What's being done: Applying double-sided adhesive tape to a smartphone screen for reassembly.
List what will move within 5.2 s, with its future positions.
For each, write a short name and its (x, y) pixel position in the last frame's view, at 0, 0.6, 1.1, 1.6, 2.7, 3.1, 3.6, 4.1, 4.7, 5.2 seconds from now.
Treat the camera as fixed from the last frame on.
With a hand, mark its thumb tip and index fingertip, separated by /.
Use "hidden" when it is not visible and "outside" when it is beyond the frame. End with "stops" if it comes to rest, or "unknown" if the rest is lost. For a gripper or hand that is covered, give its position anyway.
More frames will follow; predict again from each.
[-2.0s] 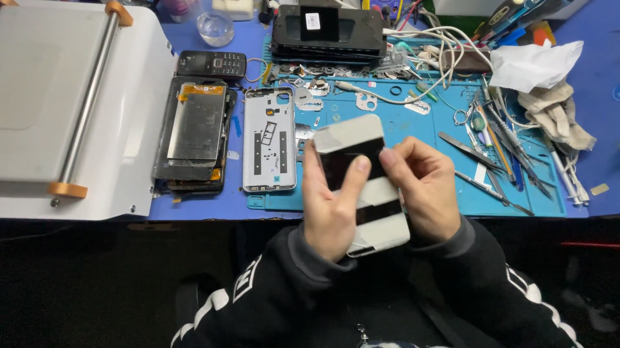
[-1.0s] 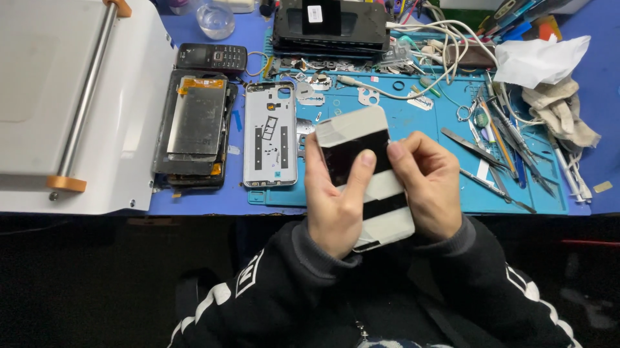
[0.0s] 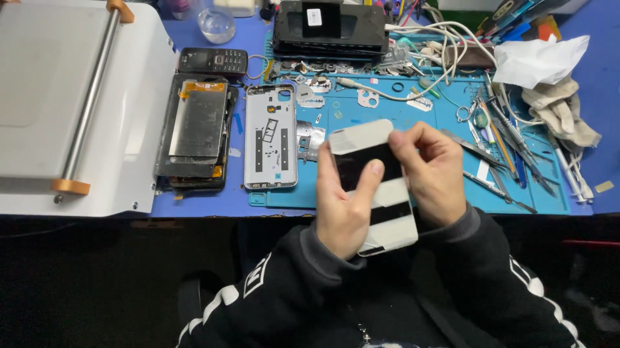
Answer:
smartphone with white tape strips: (373, 188) (347, 172) (354, 174) (348, 171) (360, 178) (345, 173) (349, 176) (353, 175) (371, 189) (364, 188)
left hand: (376, 163)/(356, 134) (352, 150)/(328, 121) (358, 151)/(335, 124) (354, 148)/(329, 119) (365, 157)/(344, 126) (348, 151)/(325, 120) (353, 154)/(331, 124) (357, 153)/(342, 125) (371, 166)/(354, 133) (366, 163)/(348, 129)
right hand: (394, 138)/(395, 154) (381, 154)/(377, 156) (383, 153)/(382, 157) (383, 158)/(379, 157) (392, 158)/(389, 159) (380, 167)/(376, 163) (381, 164)/(380, 163) (383, 160)/(385, 162) (385, 134)/(370, 146) (384, 138)/(380, 156)

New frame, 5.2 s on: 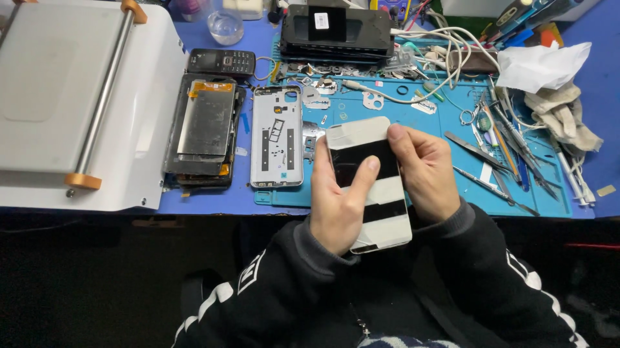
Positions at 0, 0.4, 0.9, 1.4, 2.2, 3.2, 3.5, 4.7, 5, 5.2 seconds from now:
smartphone with white tape strips: (369, 185) (375, 188) (375, 192) (389, 130) (365, 141) (345, 163) (367, 178) (355, 169) stops
left hand: (372, 160)/(354, 127) (375, 164)/(359, 133) (382, 170)/(369, 142) (345, 151)/(365, 135) (339, 150)/(326, 113) (357, 153)/(348, 123) (382, 171)/(377, 140) (370, 162)/(365, 135) (363, 158)/(355, 130) (364, 157)/(358, 130)
right hand: (390, 137)/(385, 154) (391, 135)/(383, 151) (403, 128)/(391, 154) (452, 115)/(440, 114) (440, 136)/(423, 140) (418, 142)/(408, 152) (430, 129)/(414, 151) (419, 129)/(404, 135) stops

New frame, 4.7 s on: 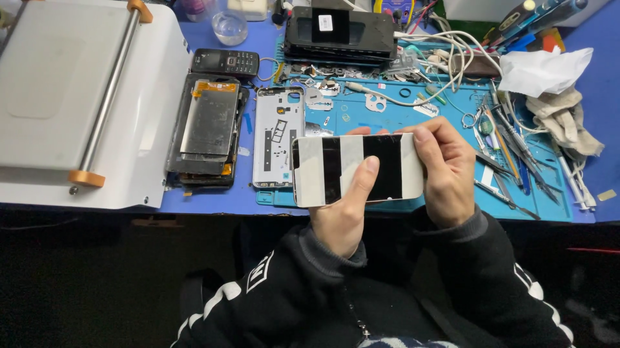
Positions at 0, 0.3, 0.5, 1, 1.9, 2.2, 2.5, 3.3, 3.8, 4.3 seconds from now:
smartphone with white tape strips: (357, 169) (354, 167) (354, 166) (353, 165) (354, 161) (351, 161) (355, 165) (345, 144) (370, 166) (362, 154)
left hand: (373, 163)/(368, 135) (366, 158)/(358, 131) (367, 158)/(361, 131) (364, 156)/(360, 130) (367, 153)/(361, 127) (365, 153)/(361, 127) (369, 155)/(365, 129) (361, 135)/(347, 113) (382, 157)/(366, 127) (380, 149)/(363, 119)
right hand: (422, 130)/(407, 136) (420, 128)/(402, 138) (420, 132)/(404, 135) (420, 130)/(403, 138) (420, 130)/(407, 136) (424, 131)/(409, 143) (426, 125)/(412, 140) (408, 151)/(410, 161) (397, 153)/(400, 176) (399, 160)/(395, 171)

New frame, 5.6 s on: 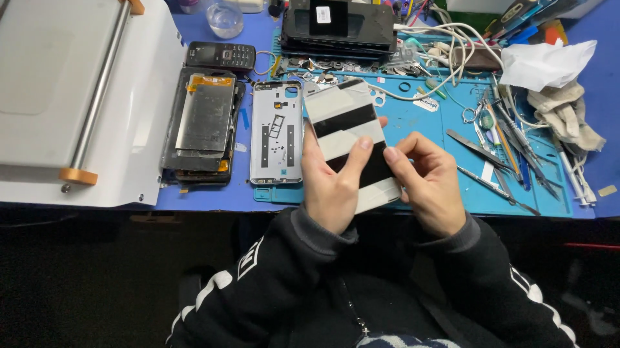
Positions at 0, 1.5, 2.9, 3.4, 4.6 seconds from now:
smartphone with white tape strips: (353, 147) (355, 146) (345, 144) (346, 143) (375, 161)
left hand: (367, 137)/(349, 105) (370, 138)/(349, 107) (363, 135)/(342, 105) (364, 135)/(343, 102) (390, 156)/(366, 121)
right hand: (393, 150)/(392, 163) (392, 154)/(395, 162) (391, 160)/(391, 165) (391, 159)/(391, 164) (400, 137)/(395, 155)

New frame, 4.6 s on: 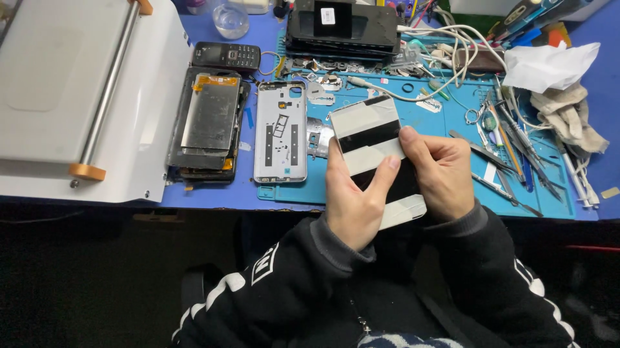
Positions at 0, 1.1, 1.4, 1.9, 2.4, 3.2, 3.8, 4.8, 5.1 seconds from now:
smartphone with white tape strips: (378, 162) (356, 150) (359, 146) (354, 142) (354, 147) (355, 149) (342, 143) (368, 155) (367, 156)
left hand: (393, 157)/(369, 122) (371, 139)/(348, 108) (376, 141)/(353, 107) (370, 135)/(349, 105) (371, 140)/(352, 110) (372, 142)/(354, 110) (357, 134)/(338, 103) (378, 146)/(361, 114) (377, 145)/(362, 116)
right hand: (403, 139)/(397, 157) (394, 149)/(397, 163) (402, 142)/(395, 157) (399, 147)/(392, 156) (399, 155)/(393, 162) (395, 158)/(389, 162) (398, 171)/(387, 167) (395, 152)/(395, 157) (405, 145)/(397, 160)

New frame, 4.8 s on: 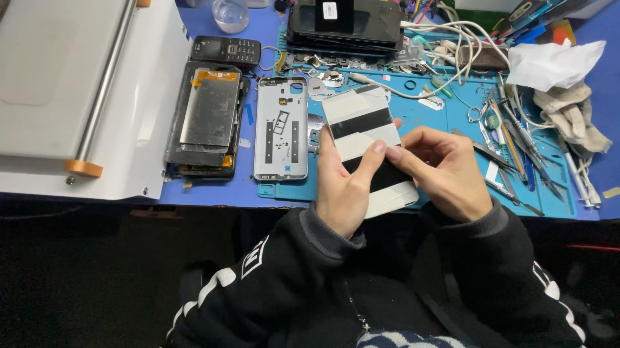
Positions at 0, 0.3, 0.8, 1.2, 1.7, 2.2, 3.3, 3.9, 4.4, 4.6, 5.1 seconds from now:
smartphone with white tape strips: (370, 152) (369, 153) (372, 155) (373, 155) (370, 153) (363, 151) (356, 145) (375, 179) (388, 197) (379, 189) (374, 184)
left hand: (381, 143)/(364, 110) (380, 142)/(365, 113) (386, 145)/(371, 113) (387, 146)/(371, 113) (383, 147)/(367, 118) (376, 142)/(358, 113) (367, 134)/(350, 106) (364, 126)/(361, 120) (385, 145)/(375, 141) (373, 136)/(365, 132) (368, 134)/(359, 130)
right hand: (398, 149)/(397, 154) (407, 142)/(399, 157) (408, 141)/(405, 160) (406, 141)/(395, 148) (404, 153)/(396, 159) (404, 153)/(395, 159) (409, 167)/(394, 148) (404, 167)/(398, 172) (409, 146)/(399, 164) (404, 157)/(398, 167) (402, 161)/(393, 162)

